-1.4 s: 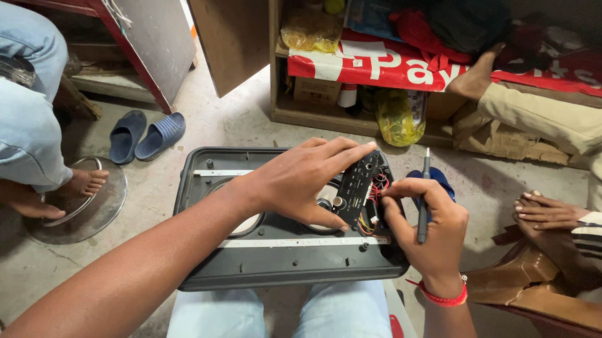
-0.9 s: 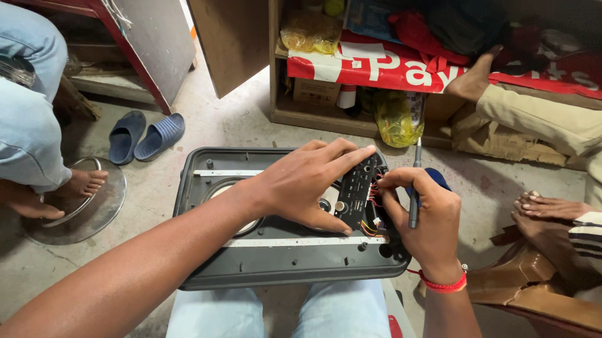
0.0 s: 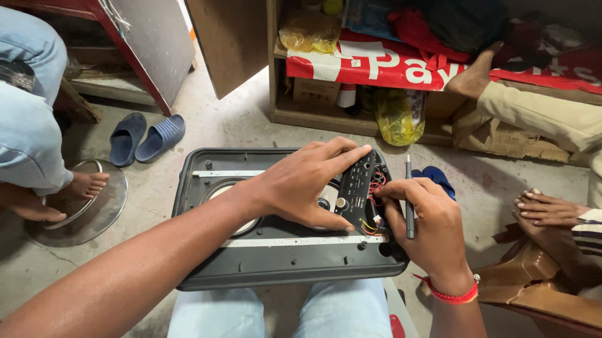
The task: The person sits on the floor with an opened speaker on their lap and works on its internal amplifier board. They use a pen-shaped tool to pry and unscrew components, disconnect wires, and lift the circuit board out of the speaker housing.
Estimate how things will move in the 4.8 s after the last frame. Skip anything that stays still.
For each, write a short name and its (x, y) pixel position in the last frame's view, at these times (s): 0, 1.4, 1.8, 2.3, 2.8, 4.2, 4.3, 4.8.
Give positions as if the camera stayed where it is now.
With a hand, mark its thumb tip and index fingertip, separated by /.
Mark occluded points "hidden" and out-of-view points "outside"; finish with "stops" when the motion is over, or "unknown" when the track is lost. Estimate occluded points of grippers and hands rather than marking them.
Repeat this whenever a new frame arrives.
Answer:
black circuit board with knob: (356, 190) (349, 179) (349, 180) (352, 178) (357, 183) stops
gray pen-shaped screwdriver: (409, 198) (407, 191) (407, 190) (407, 194) (397, 193) (408, 192) stops
left hand: (346, 231)/(366, 145) (332, 211)/(357, 140) (338, 217)/(357, 141) (334, 211)/(364, 136) (348, 227)/(369, 139) (343, 228)/(368, 138) stops

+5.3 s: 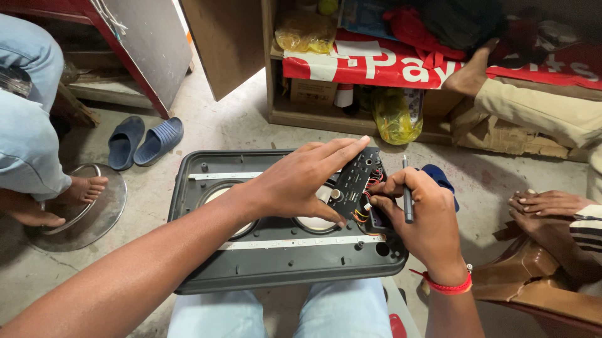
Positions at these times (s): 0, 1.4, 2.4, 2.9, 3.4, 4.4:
gray pen-shaped screwdriver: (407, 190) (406, 187) (405, 189) (406, 188) (408, 189) (431, 190)
left hand: (339, 229)/(366, 137) (340, 223)/(366, 142) (338, 224)/(368, 153) (339, 223)/(367, 151) (336, 222)/(368, 151) (338, 218)/(365, 137)
right hand: (374, 199)/(389, 191) (371, 192)/(386, 188) (374, 192)/(385, 190) (375, 191)/(386, 189) (376, 193)/(388, 190) (404, 192)/(410, 191)

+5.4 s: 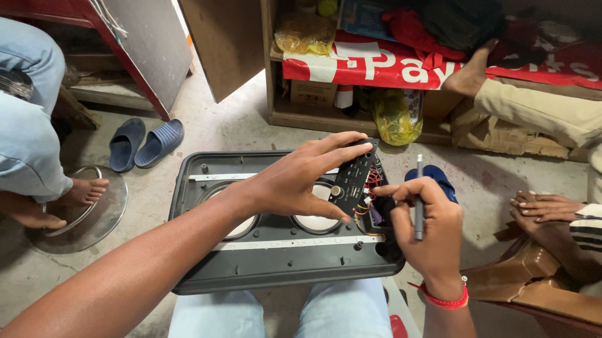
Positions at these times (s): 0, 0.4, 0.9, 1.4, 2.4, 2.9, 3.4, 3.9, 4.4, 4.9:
gray pen-shaped screwdriver: (420, 198) (431, 191) (419, 186) (413, 186) (416, 180) (420, 176) (423, 178) (416, 174) stops
left hand: (342, 224)/(368, 144) (342, 224)/(366, 144) (344, 225)/(368, 143) (344, 223)/(367, 142) (326, 215)/(370, 144) (328, 216)/(366, 133) (330, 216)/(366, 133) (333, 220)/(368, 137) stops
right hand: (400, 202)/(401, 199) (403, 190)/(409, 189) (386, 182)/(399, 184) (379, 182)/(394, 180) (378, 183)/(392, 176) (382, 182)/(398, 175) (390, 182)/(399, 172) (379, 180)/(391, 172) stops

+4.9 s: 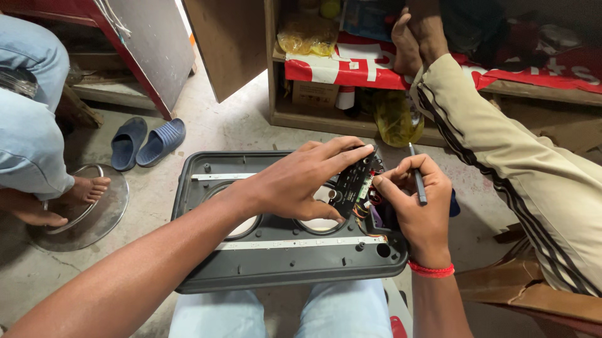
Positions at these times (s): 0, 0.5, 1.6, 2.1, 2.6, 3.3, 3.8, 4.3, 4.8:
black circuit board with knob: (352, 183) (352, 184) (348, 176) (350, 177) (350, 177) (350, 171) (348, 166) stops
gray pen-shaped screwdriver: (418, 176) (418, 176) (440, 197) (424, 219) (424, 220) (427, 208) (439, 200) (436, 198) (425, 168)
left hand: (337, 222)/(369, 146) (336, 220)/(371, 146) (337, 218)/(365, 137) (338, 219)/(366, 140) (339, 220)/(366, 140) (339, 214)/(364, 133) stops
right hand: (378, 178)/(396, 173) (380, 177)/(397, 171) (403, 202)/(414, 190) (391, 222)/(395, 217) (381, 235)/(392, 215) (395, 216)/(400, 198) (406, 200)/(413, 187) (407, 195)/(411, 186) (392, 166)/(399, 155)

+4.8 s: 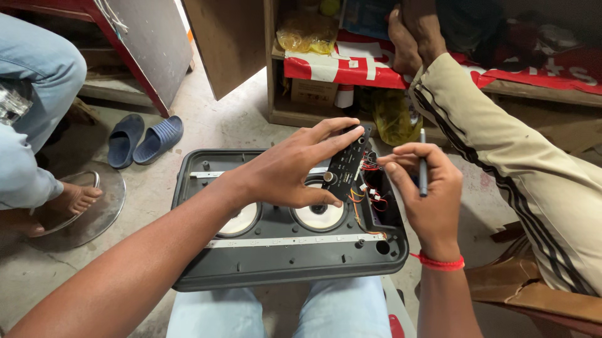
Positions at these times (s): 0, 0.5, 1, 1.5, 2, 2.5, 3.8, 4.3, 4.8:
black circuit board with knob: (345, 163) (346, 165) (345, 162) (343, 159) (342, 155) (344, 161) (338, 158) (333, 158) (334, 164)
gray pen-shaped screwdriver: (423, 165) (415, 166) (420, 168) (429, 169) (420, 162) (430, 170) (407, 151) (416, 151) (400, 150)
red and black wires with white connectors: (374, 180) (371, 174) (372, 173) (372, 174) (370, 166) (374, 172) (366, 167) stops
left hand: (336, 207)/(360, 128) (335, 206)/(364, 130) (335, 204)/(360, 126) (337, 201)/(359, 120) (337, 200)/(356, 115) (338, 206)/(359, 122) (326, 202)/(352, 121) (319, 200)/(348, 124) (314, 203)/(352, 131)
right hand: (390, 163)/(397, 152) (373, 171)/(389, 155) (387, 168)/(398, 156) (399, 167)/(407, 156) (380, 165)/(395, 153) (390, 175)/(409, 163) (381, 161)/(384, 148) (387, 155)/(396, 147) (377, 164)/(376, 146)

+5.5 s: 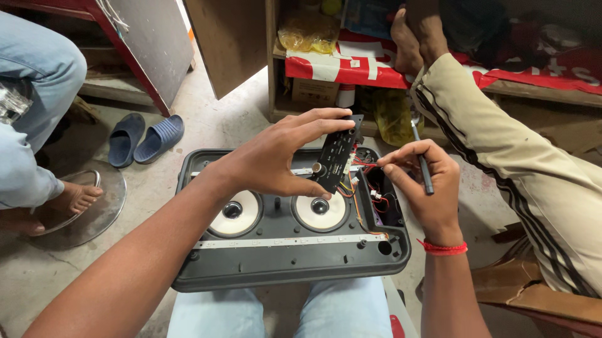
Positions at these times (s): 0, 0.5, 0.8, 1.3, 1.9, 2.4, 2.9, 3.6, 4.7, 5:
gray pen-shaped screwdriver: (421, 160) (410, 152) (418, 146) (417, 147) (416, 157) (411, 159) (421, 159) (405, 157) (415, 164) (412, 162)
right hand: (388, 165)/(398, 157) (379, 161)/(383, 150) (388, 152)/(394, 148) (386, 151)/(394, 144) (382, 170)/(391, 157) (377, 172)/(388, 157) (386, 165)/(398, 154) (370, 172)/(382, 157) (386, 175)/(391, 160) (374, 170)/(384, 158)

